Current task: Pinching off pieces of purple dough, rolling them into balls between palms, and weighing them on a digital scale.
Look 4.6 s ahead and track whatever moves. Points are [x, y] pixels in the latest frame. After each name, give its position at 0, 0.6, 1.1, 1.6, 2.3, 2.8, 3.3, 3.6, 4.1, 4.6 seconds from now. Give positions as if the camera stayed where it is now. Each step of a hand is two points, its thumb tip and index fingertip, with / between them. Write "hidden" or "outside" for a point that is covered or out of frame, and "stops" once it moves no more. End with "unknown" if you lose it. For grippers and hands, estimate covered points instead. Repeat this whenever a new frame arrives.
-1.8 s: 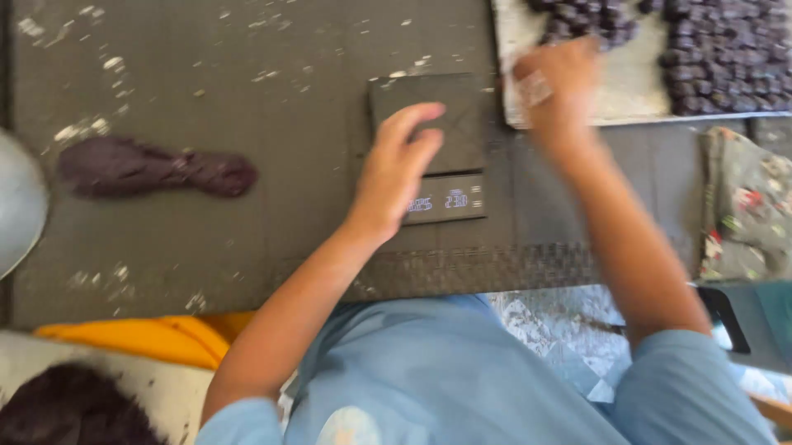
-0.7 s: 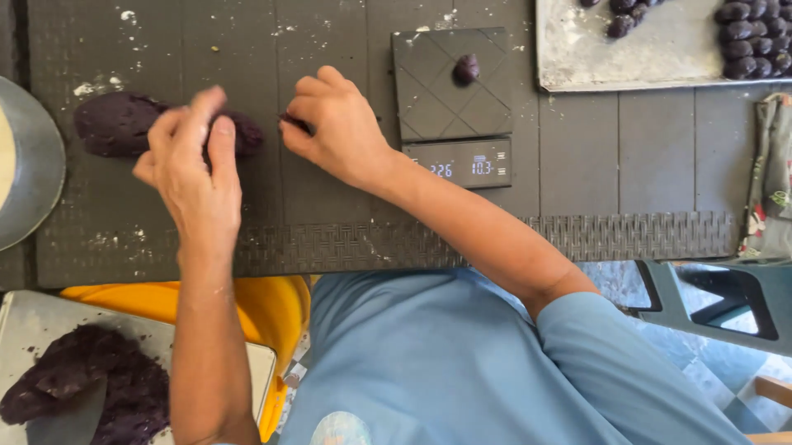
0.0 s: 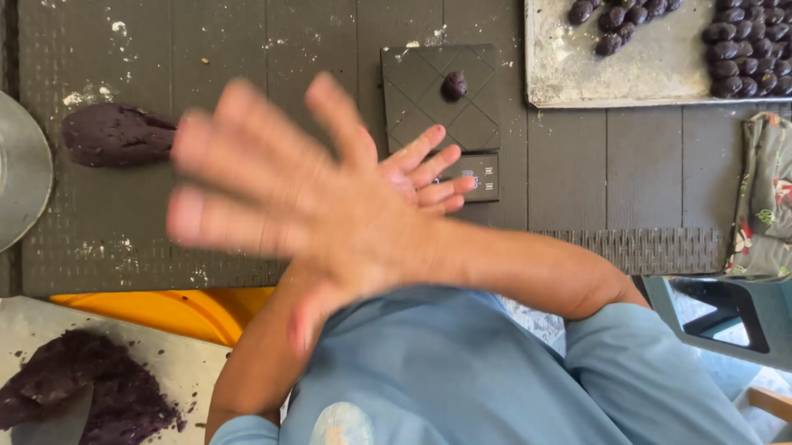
large purple dough piece: [130, 136] [130, 136] [130, 136] [130, 136] [130, 136] [92, 142] [124, 141] stops
purple dough ball: [454, 85] [314, 125] [186, 161] hidden hidden [449, 101] [449, 101] [449, 101] hidden hidden
purple dough ball: hidden hidden hidden hidden hidden hidden [250, 127] [295, 143] [367, 169] [393, 141]
left hand: [353, 134]/[427, 121] [447, 113]/[454, 68] [193, 160]/[205, 148] [220, 196]/[274, 120] [429, 103]/[455, 89] [186, 148]/[189, 144] [183, 104]/[188, 71] [252, 179]/[346, 99] [313, 146]/[368, 120] [282, 101]/[284, 68]
right hand: [299, 329]/[206, 190] [443, 90]/[450, 40] [253, 126]/[250, 114] [212, 314]/[122, 204] outside [219, 150]/[227, 134] [249, 140]/[245, 128] [262, 192]/[235, 75] [369, 160]/[350, 102] [380, 58]/[381, 36]

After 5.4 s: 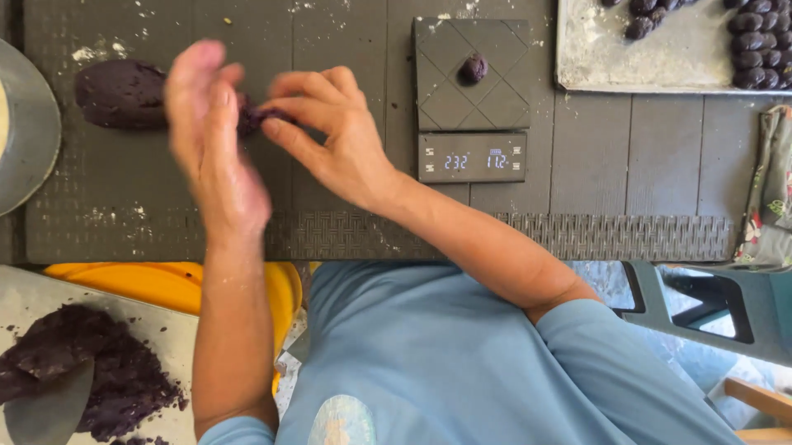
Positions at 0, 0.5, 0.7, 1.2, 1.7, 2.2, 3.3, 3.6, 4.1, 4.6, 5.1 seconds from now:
purple dough ball: [473, 70] [473, 70] [473, 70] [363, 107] [249, 145] hidden hidden [486, 106] [486, 106] [492, 88] [322, 117]
purple dough ball: [262, 117] hidden hidden hidden [471, 75] [471, 75] [366, 116] [217, 155] [337, 121] [450, 89] [492, 108]
left hand: [227, 89]/[220, 56] [340, 125]/[386, 87] [355, 107]/[403, 89] [502, 86]/[509, 49] [265, 128]/[261, 120] [213, 250]/[168, 159] [374, 117]/[376, 104] [215, 145]/[227, 130] [283, 172]/[314, 95] [463, 107]/[467, 60] [326, 114]/[326, 103]
right hand: [268, 132]/[258, 112] [315, 252]/[255, 102] [331, 236]/[275, 125] [492, 76]/[506, 13] [300, 102]/[302, 63] [225, 153]/[203, 55] [370, 114]/[371, 63] [254, 114]/[254, 105] [258, 270]/[194, 138] [479, 94]/[486, 75] [343, 102]/[335, 56]

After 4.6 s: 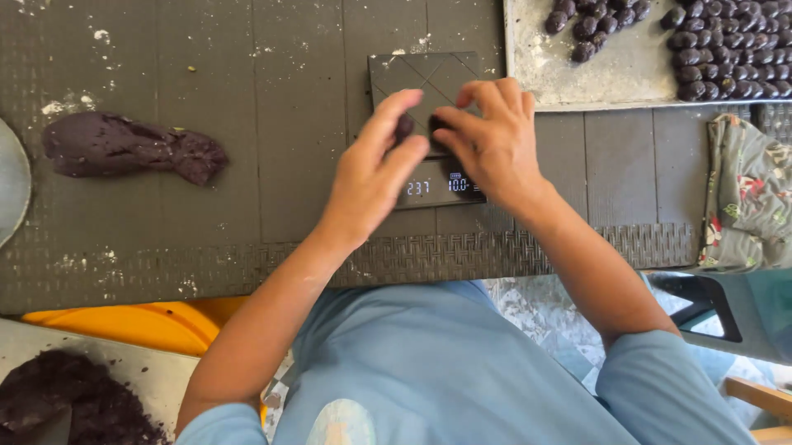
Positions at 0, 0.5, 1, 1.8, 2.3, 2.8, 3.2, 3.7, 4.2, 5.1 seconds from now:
large purple dough piece: [131, 148] [131, 148] [131, 148] [131, 148] [131, 148] [131, 148] [131, 148] [131, 148] [83, 145] [207, 203]
purple dough ball: [441, 125] [276, 164] [181, 228] [332, 172] [416, 141] [416, 141] hidden hidden hidden hidden
purple dough ball: [402, 127] [444, 142] [444, 142] [322, 152] [242, 158] [326, 139] [386, 125] [453, 109] stops
left hand: [413, 145]/[414, 102] [282, 160]/[281, 151] [153, 203]/[174, 184] [455, 153]/[459, 100] [243, 159]/[241, 147] [182, 187]/[272, 138] [290, 194]/[325, 149] [327, 141]/[325, 83] [193, 87]/[177, 124] [366, 219]/[327, 157]
right hand: [432, 129]/[436, 112] [300, 147]/[288, 106] [174, 161]/[180, 104] [452, 139]/[457, 114] [283, 133]/[280, 106] [160, 351]/[91, 262] [329, 225]/[306, 145] [602, 12]/outside [560, 72]/[555, 56] [559, 64]/[565, 38]

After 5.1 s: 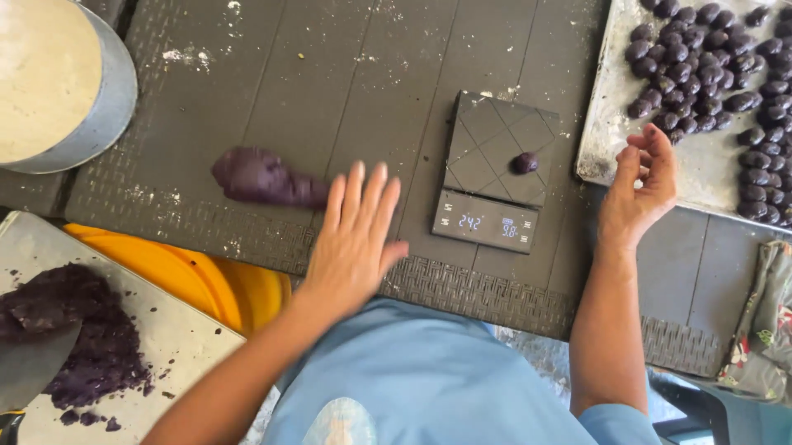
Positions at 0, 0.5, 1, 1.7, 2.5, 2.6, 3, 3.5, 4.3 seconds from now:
large purple dough piece: [270, 180] [252, 181] [233, 192] [210, 114] stops
thin purple dough roll: hidden hidden [340, 189] [343, 189] [333, 177] [333, 177] [333, 177] [333, 177] [361, 168]
purple dough ball: hidden hidden hidden hidden [361, 174] [365, 170] hidden hidden [506, 165]
right hand: [632, 152]/[646, 130] [647, 155]/[666, 133] [635, 152]/[653, 129] [391, 196]/[396, 162] [367, 170]/[368, 137] [368, 187]/[377, 127] [334, 284]/[301, 150] [640, 99]/[640, 87] [387, 167]/[396, 175]

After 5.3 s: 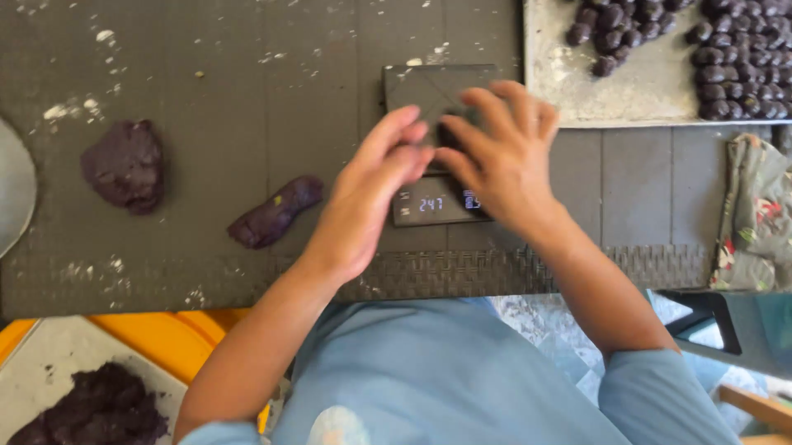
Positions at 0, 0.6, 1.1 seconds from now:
thin purple dough roll: [276, 211] [291, 201] hidden
purple dough ball: [450, 136] [222, 207] [255, 204]
left hand: [403, 155]/[415, 121] [208, 178]/[209, 155] [235, 178]/[246, 149]
right hand: [434, 152]/[442, 121] [306, 204]/[316, 187] [294, 187]/[296, 184]

